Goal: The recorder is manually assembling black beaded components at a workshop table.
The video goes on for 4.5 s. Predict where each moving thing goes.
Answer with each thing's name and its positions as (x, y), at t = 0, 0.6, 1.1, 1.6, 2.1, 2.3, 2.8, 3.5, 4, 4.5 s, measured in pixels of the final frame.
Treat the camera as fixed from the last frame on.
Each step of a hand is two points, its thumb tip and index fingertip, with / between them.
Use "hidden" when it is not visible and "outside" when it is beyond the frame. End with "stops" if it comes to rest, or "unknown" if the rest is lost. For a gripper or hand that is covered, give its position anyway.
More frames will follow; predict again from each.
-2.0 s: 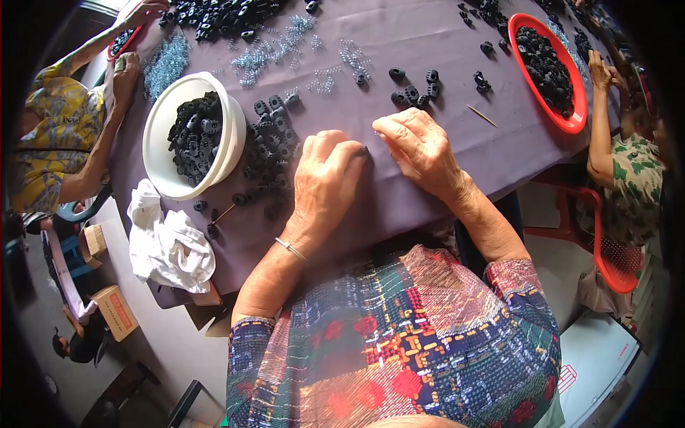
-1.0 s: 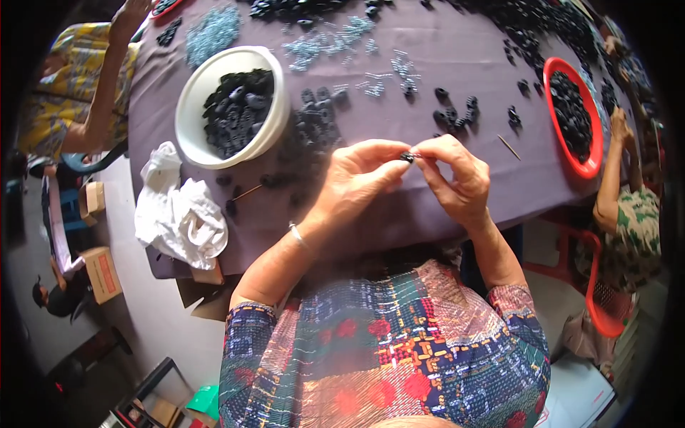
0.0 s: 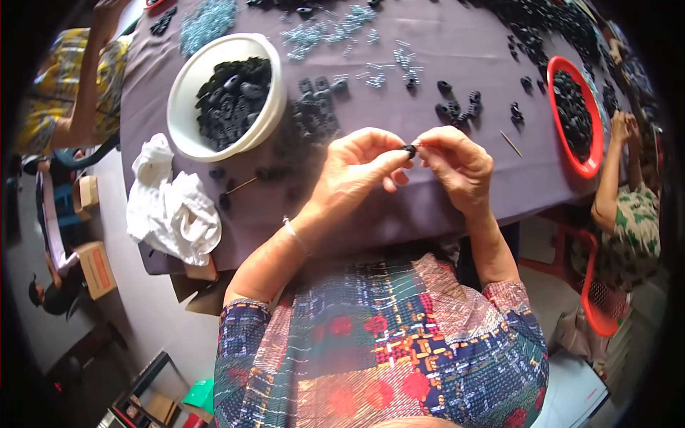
black plastic cord-lock shell: (409, 151) (410, 158) (417, 162) (421, 177) (419, 168) (418, 163) stops
small black plastic plunger: hidden (443, 133) (443, 133) (443, 133) (441, 131) (442, 139) (433, 164) (427, 162) stops
left hand: (403, 155)/(404, 148) (404, 164)/(403, 151) (411, 166)/(413, 161) (414, 178)/(419, 177) (411, 171)/(416, 168) (411, 168)/(416, 163) stops
right hand: (422, 154)/(422, 140) (428, 161)/(425, 147) (428, 170)/(428, 154) (453, 162)/(453, 155) (441, 136)/(447, 127) (443, 145)/(448, 138) (438, 168)/(438, 159) (435, 166)/(436, 156) (433, 165)/(434, 157) (427, 164)/(424, 154)

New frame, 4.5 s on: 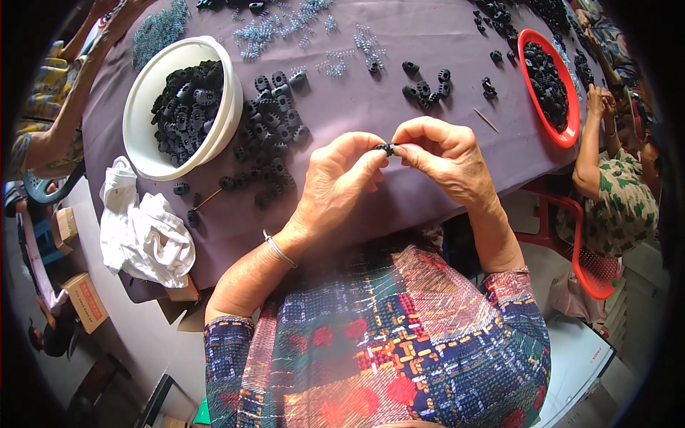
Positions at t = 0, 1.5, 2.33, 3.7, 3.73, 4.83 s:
right hand: (398, 150)/(394, 140) (394, 153)/(394, 147) (388, 148)/(388, 143) (391, 147)/(386, 144) (391, 147)/(386, 144) (383, 146)/(383, 146)

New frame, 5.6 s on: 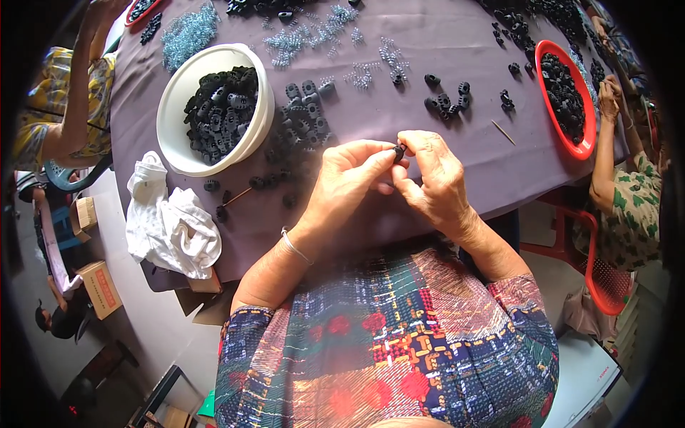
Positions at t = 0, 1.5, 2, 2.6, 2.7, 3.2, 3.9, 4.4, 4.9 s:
right hand: (399, 168)/(404, 138) (386, 157)/(393, 130) (387, 168)/(396, 135) (387, 169)/(396, 137) (388, 170)/(395, 137) (396, 149)/(396, 142) (407, 133)/(397, 128) (412, 146)/(408, 136) (412, 150)/(409, 143)

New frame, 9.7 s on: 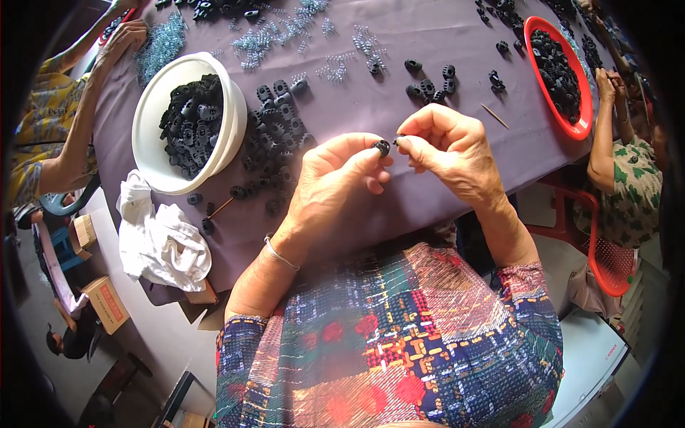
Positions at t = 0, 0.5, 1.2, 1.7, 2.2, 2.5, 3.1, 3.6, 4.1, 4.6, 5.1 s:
black plastic cord-lock shell: (382, 148) (385, 149) (383, 149) (378, 147) (378, 149) (377, 146) (381, 146) (366, 133) (371, 137) stops
small black plastic plunger: (396, 141) (394, 142) (389, 145) (384, 145) (382, 147) (380, 141) hidden hidden hidden (372, 135) (372, 135)
left hand: (376, 151)/(385, 147) (377, 152)/(388, 147) (379, 153)/(384, 147) (375, 153)/(378, 146) (374, 157)/(376, 148) (372, 150)/(378, 146) (370, 145)/(379, 142) (352, 135)/(360, 128) (356, 138)/(365, 132) (360, 143)/(368, 143) (351, 141)/(368, 143)
right hand: (399, 139)/(401, 136) (399, 145)/(400, 140) (395, 143)/(392, 141) (389, 143)/(387, 141) (389, 147)/(385, 144) (385, 162)/(378, 132) (376, 164)/(376, 126) (358, 155)/(359, 112) (366, 151)/(365, 114) (372, 155)/(376, 126) (365, 154)/(374, 122)

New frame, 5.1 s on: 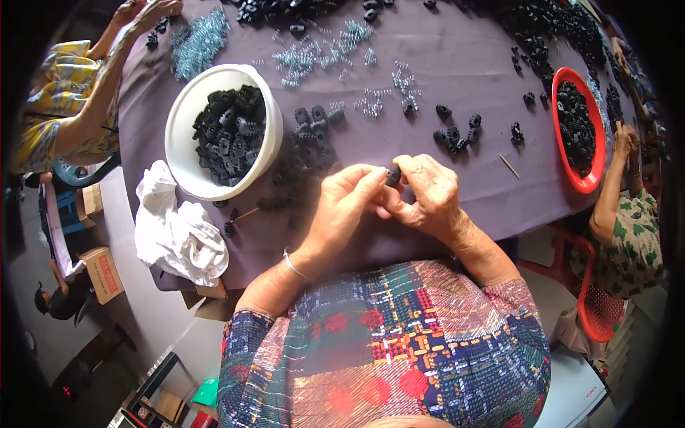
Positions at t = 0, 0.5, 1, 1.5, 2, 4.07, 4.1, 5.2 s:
small metal coil spring: hidden hidden hidden hidden hidden (402, 144) (404, 136) (421, 158)
left hand: (377, 174)/(391, 177) (378, 167)/(392, 167) (397, 187)/(404, 182) (402, 196)/(402, 188) (410, 212)/(408, 201) (396, 193)/(391, 186) stops
right hand: (387, 186)/(400, 159) (398, 186)/(399, 152) (284, 137)/(264, 98) (464, 135)/(467, 123) (425, 117)/(426, 101) (408, 147)/(409, 141) (412, 150)/(413, 144) (415, 159)/(415, 144)

